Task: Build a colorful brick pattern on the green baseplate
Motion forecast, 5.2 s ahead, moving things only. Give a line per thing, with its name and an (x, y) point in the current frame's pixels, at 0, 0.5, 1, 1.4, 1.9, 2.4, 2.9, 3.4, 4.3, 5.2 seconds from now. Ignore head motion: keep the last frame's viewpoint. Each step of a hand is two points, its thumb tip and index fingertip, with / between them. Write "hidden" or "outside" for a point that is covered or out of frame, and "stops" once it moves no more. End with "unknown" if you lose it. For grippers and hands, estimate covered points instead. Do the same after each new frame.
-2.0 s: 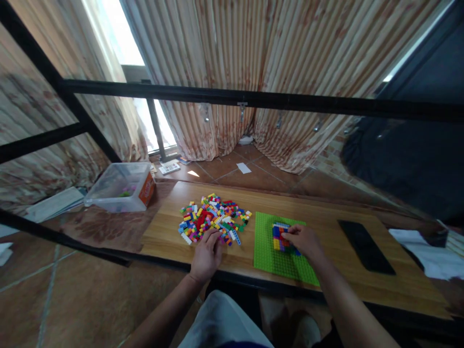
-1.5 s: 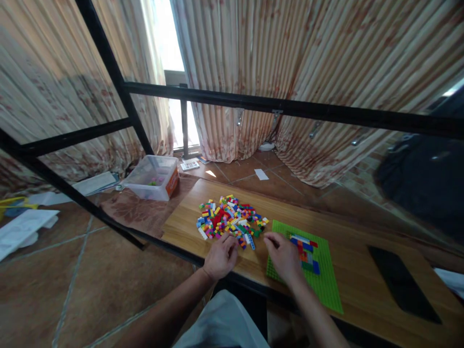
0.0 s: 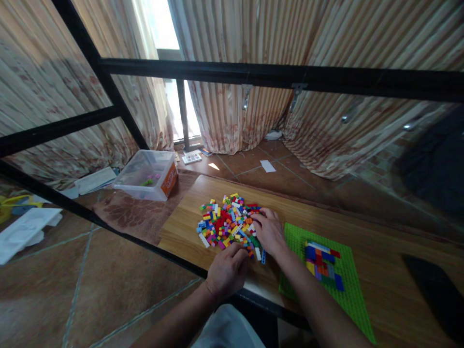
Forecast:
small orange brick: hidden hidden (276, 235) (330, 260) (323, 256) (323, 258) hidden hidden (327, 260) (327, 260)
long light blue brick: (263, 256) (263, 256) (263, 256) (263, 256) (263, 256) (263, 256) (263, 256) (263, 256) (264, 255) (352, 291)
right hand: (255, 221)/(250, 217) (249, 220)/(247, 219) (282, 239)/(277, 237) (338, 265)/(330, 261) (329, 261)/(322, 255) (338, 255)/(336, 246) (329, 251)/(329, 244) (335, 252)/(327, 243) (261, 256)/(259, 247) (368, 299)/(362, 290)

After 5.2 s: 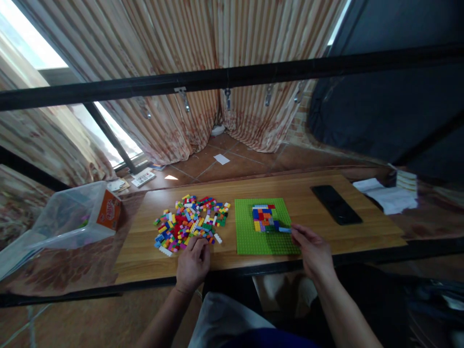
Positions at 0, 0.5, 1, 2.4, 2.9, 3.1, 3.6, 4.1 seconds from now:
long light blue brick: (284, 230) (288, 226) (284, 223) (222, 238) stops
long white brick: (165, 251) (165, 251) (165, 251) (165, 255) (212, 261) (237, 265) (279, 220) (272, 216)
left hand: (206, 246)/(209, 245) (207, 246)/(210, 245) (206, 246)/(209, 245) (172, 257)/(150, 243) (209, 267)/(212, 261) (237, 260)/(242, 267) (235, 247)/(239, 245) (224, 251)/(231, 250)
right hand: (292, 230)/(291, 226) (288, 223)/(286, 217) (285, 226)/(284, 222) (227, 246)/(226, 245) (220, 277)/(212, 263) (240, 272)/(232, 261) (283, 220)/(279, 219) (273, 216)/(273, 217)

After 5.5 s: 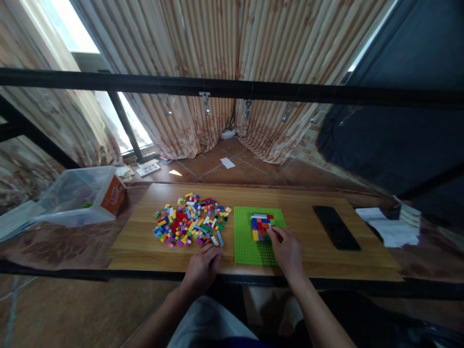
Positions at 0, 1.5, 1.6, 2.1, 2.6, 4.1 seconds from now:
small purple brick: hidden hidden hidden hidden (164, 228) (203, 243)
small yellow brick: hidden hidden hidden hidden (166, 222) (200, 236)
left hand: (220, 254)/(227, 255) (163, 249)/(168, 242) (160, 247)/(165, 239) (164, 224)/(166, 220) (167, 224)/(170, 222) (204, 237)/(206, 233)
right hand: (273, 229)/(271, 230) (180, 232)/(178, 224) (179, 228)/(178, 224) (208, 224)/(205, 223) (199, 224)/(196, 220) (216, 231)/(215, 226)

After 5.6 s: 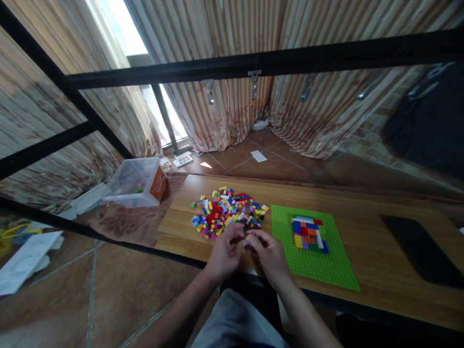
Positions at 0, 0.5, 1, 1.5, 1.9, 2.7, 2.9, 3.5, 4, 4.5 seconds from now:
small purple brick: (244, 238) (248, 243) (240, 240) (211, 237) (202, 224) hidden hidden hidden hidden hidden
small yellow brick: (247, 234) (251, 230) (255, 227) hidden hidden hidden hidden hidden hidden hidden
small light blue brick: hidden hidden hidden hidden hidden (197, 219) (196, 219) (235, 242) (236, 248) (238, 253)
left hand: (246, 241)/(245, 229) (249, 247)/(253, 235) (241, 243)/(245, 237) (214, 237)/(215, 232) (205, 223)/(207, 217) (196, 223)/(199, 219) (198, 221)/(200, 218) (231, 244)/(232, 238) (244, 262)/(245, 267) (237, 245)/(243, 252)
right hand: (249, 234)/(246, 235) (250, 238)/(243, 241) (258, 229)/(252, 229) (247, 214)/(242, 212) (243, 225)/(238, 223) (249, 243)/(244, 240) (250, 246)/(245, 242) (238, 248)/(235, 236) (243, 269)/(238, 267) (250, 233)/(245, 227)

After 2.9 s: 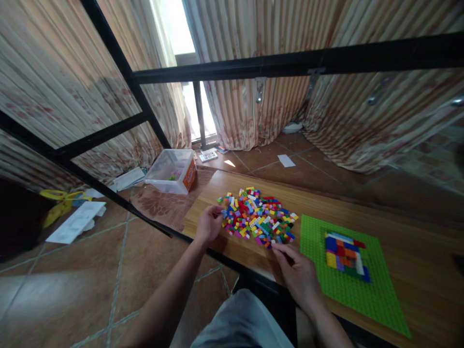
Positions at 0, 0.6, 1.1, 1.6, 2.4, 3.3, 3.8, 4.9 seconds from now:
small light blue brick: (222, 213) (264, 243) (264, 250) (264, 255) (380, 265) (373, 257) (364, 258) (365, 261)
left hand: (223, 216)/(225, 212) (260, 244)/(260, 239) (270, 265)/(270, 270) (264, 246)/(268, 255) (290, 263)/(285, 266) (289, 266)/(285, 266) (287, 267)/(284, 267) (222, 224)/(222, 220)
right hand: (276, 250)/(269, 246) (267, 250)/(264, 237) (268, 272)/(263, 269) (278, 238)/(272, 230) (377, 270)/(372, 260) (378, 255)/(369, 254) (365, 251)/(362, 255) (304, 281)/(296, 273)

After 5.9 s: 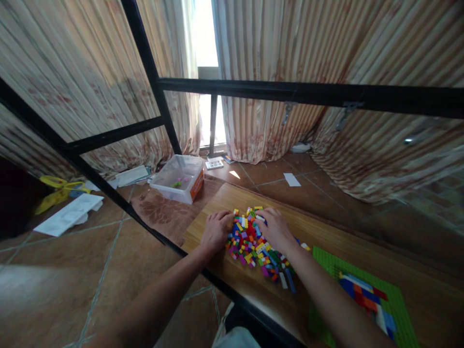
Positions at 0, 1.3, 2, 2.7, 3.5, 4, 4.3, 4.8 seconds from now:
small orange brick: hidden (311, 312) (405, 333) (400, 332) (396, 324) stops
right hand: (257, 219)/(255, 216) (311, 311)/(298, 298) (405, 335)/(400, 318) (395, 334)/(397, 316) (393, 317)/(393, 309) (404, 326)/(395, 314) (359, 317)/(350, 303) (297, 282)/(291, 282)

